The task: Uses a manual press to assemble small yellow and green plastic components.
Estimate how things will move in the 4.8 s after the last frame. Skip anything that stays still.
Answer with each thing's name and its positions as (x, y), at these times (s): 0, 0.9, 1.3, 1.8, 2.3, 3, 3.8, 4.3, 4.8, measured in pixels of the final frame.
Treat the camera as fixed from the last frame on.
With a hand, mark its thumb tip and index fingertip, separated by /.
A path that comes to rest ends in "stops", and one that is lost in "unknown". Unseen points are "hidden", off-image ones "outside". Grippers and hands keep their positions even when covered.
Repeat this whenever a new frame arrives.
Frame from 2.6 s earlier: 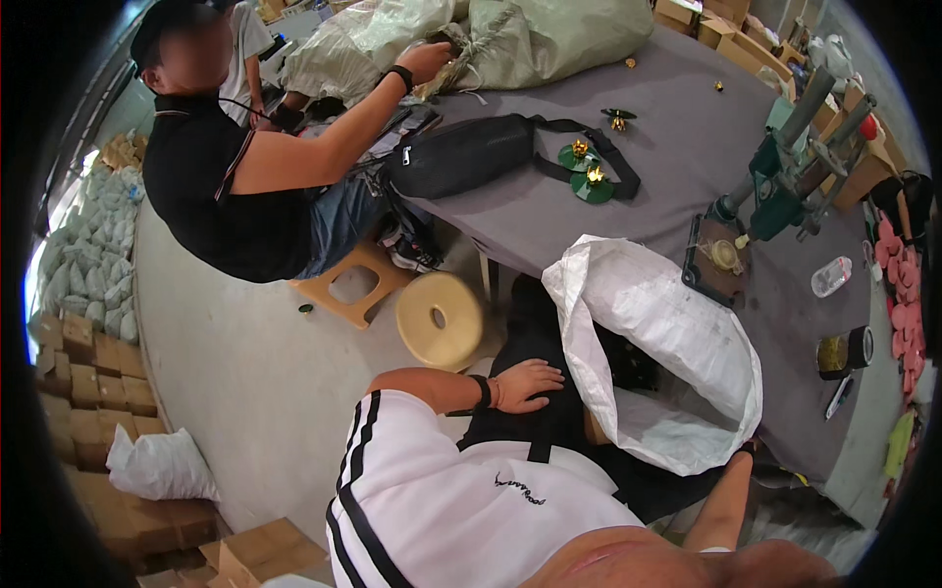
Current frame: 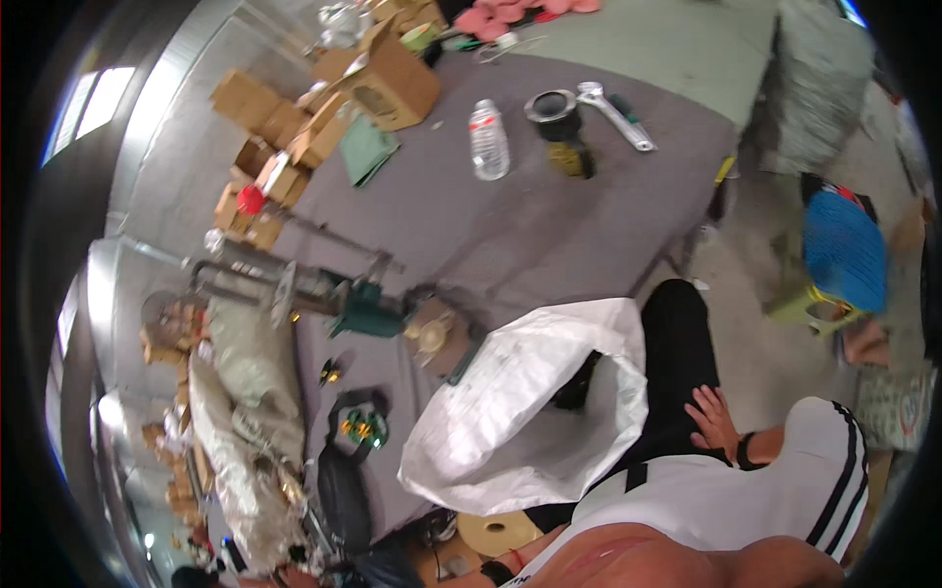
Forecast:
left hand: (560, 532)/(555, 532) (588, 500)/(599, 507) (586, 483)/(588, 487) (588, 485)/(597, 486) (586, 486)/(590, 492) (594, 479)/(598, 488) (588, 488)/(587, 499) (592, 487)/(591, 498) (582, 493)/(582, 508)
right hand: (689, 437)/(687, 408) (705, 412)/(699, 382) (713, 405)/(704, 376) stops

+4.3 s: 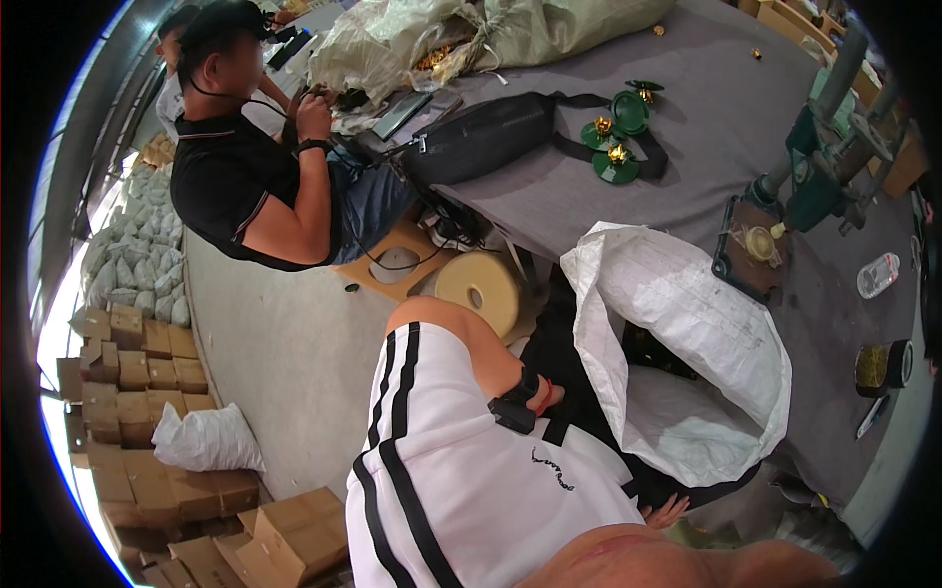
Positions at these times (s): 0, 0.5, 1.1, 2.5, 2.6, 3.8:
left hand: (552, 399)/(533, 396) (538, 385)/(516, 385) (550, 398)/(535, 397) (554, 403)/(546, 406) (557, 402)/(548, 404) (557, 388)/(544, 389)

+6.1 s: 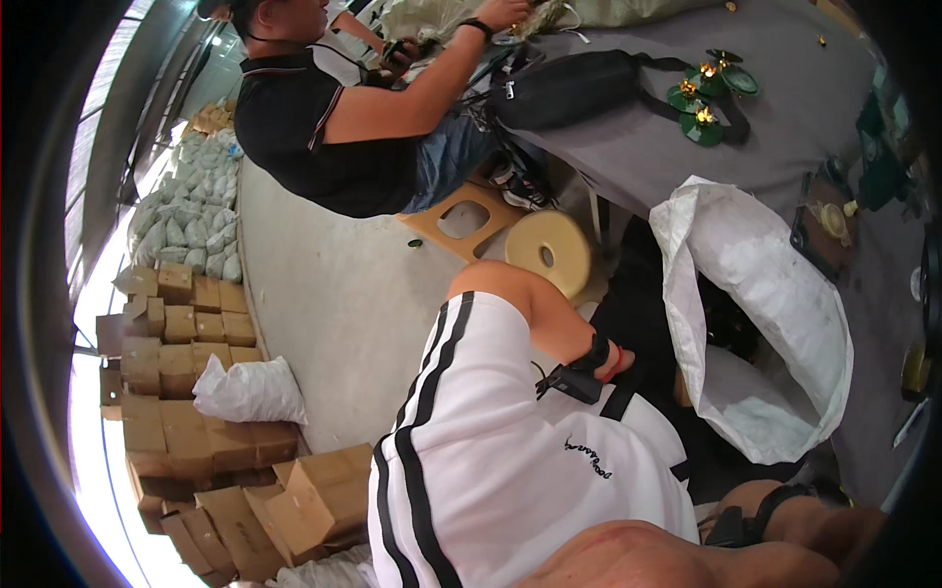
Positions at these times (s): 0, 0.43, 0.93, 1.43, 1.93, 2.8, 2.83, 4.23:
left hand: (630, 357)/(613, 356) (628, 363)/(605, 361) (628, 361)/(608, 358) (630, 359)/(605, 356) (613, 352)/(595, 362) (607, 367)/(583, 369) (607, 364)/(583, 366) (661, 107)/(664, 60)

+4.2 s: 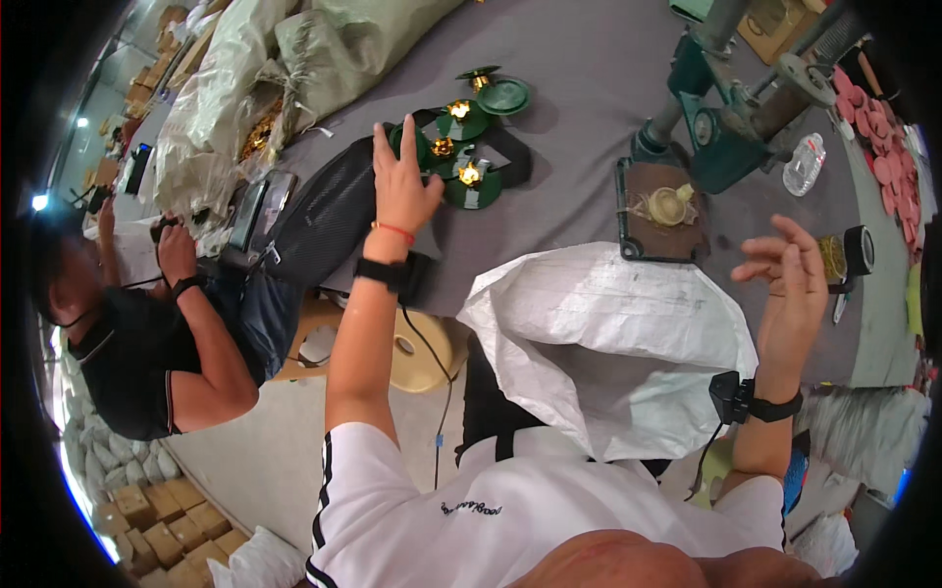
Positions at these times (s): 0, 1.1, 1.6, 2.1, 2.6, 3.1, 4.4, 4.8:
metal press lever with red knob: (817, 110) (790, 99) (782, 230) (793, 82) (774, 85) (785, 99) (816, 117) (808, 137)
green disc with gold flower: (411, 144) (659, 202) (669, 203) (651, 256) hidden hidden hidden hidden
green disc with gold flower: (473, 182) (473, 182) (473, 182) (473, 182) (548, 171) (694, 214) (652, 413) hidden
green disc with gold flower: (446, 154) (446, 154) (446, 154) (446, 154) (446, 154) (446, 154) (451, 155) (605, 183)
left hand: (432, 175)/(414, 123) (659, 212)/(652, 183) (670, 212)/(660, 169) (655, 275)/(654, 231) (538, 172)/(544, 165) (666, 205)/(651, 151) (478, 147)/(452, 131) (601, 183)/(589, 145)

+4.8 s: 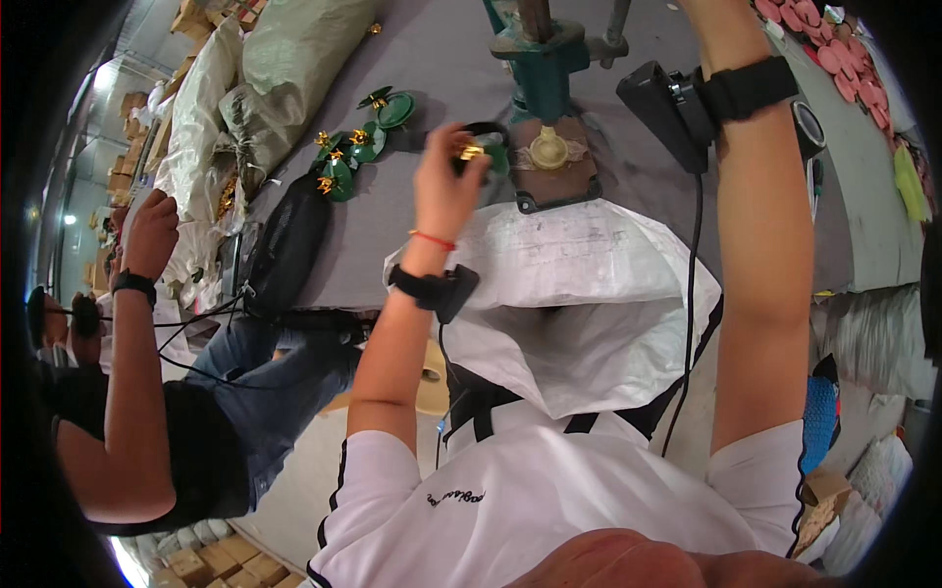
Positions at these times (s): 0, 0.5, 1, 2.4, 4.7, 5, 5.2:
metal press lever with red knob: (620, 18) outside outside (642, 12) hidden (637, 8) outside
green disc with gold flower: (480, 156) (562, 147) (512, 176) (549, 148) (556, 285) stops
green disc with gold flower: hidden hidden hidden (318, 187) (331, 175) (459, 191) (480, 182)
left hand: (480, 157)/(458, 129) (554, 152)/(527, 118) (504, 176)/(499, 139) (560, 156)/(534, 124) (361, 165)/(349, 160) (493, 176)/(476, 163) (518, 181)/(499, 170)

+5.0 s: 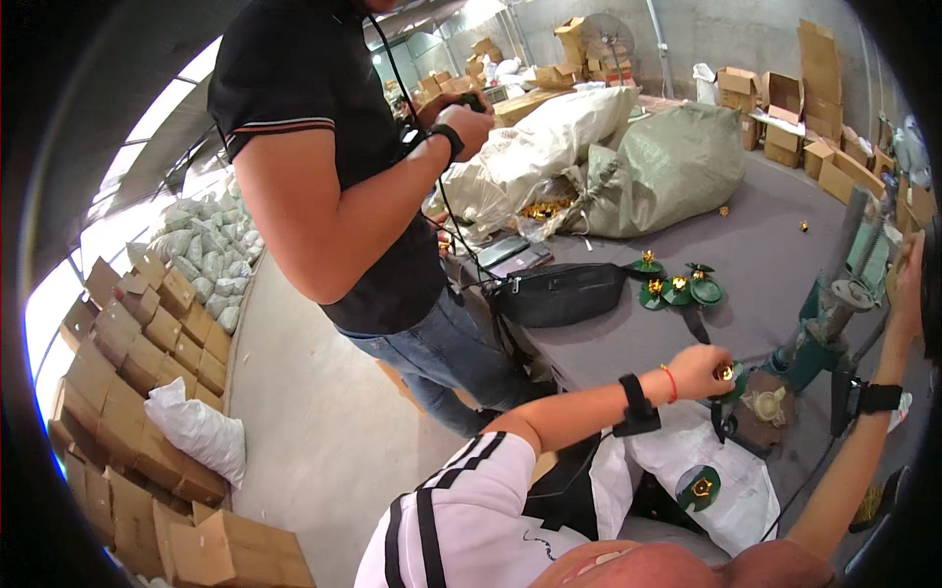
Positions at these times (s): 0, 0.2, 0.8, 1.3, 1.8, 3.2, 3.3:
metal press lever with red knob: (874, 335) (873, 326) (864, 360) (851, 395) (853, 409) (877, 322) (893, 330)
green disc with gold flower: (727, 378) (739, 383) (773, 397) (785, 392) (776, 398) (774, 385) (784, 393)
left hand: (728, 385)/(725, 368) (734, 402)/(728, 385) (758, 408)/(757, 383) (765, 409)/(765, 383) (756, 398)/(756, 377) (764, 405)/(769, 386) (769, 407)/(771, 387)
right hand: (922, 234)/(920, 241) (902, 232)/(910, 226) (896, 187)/(886, 205) (819, 487)/(813, 477) (844, 450)/(845, 431) unknown

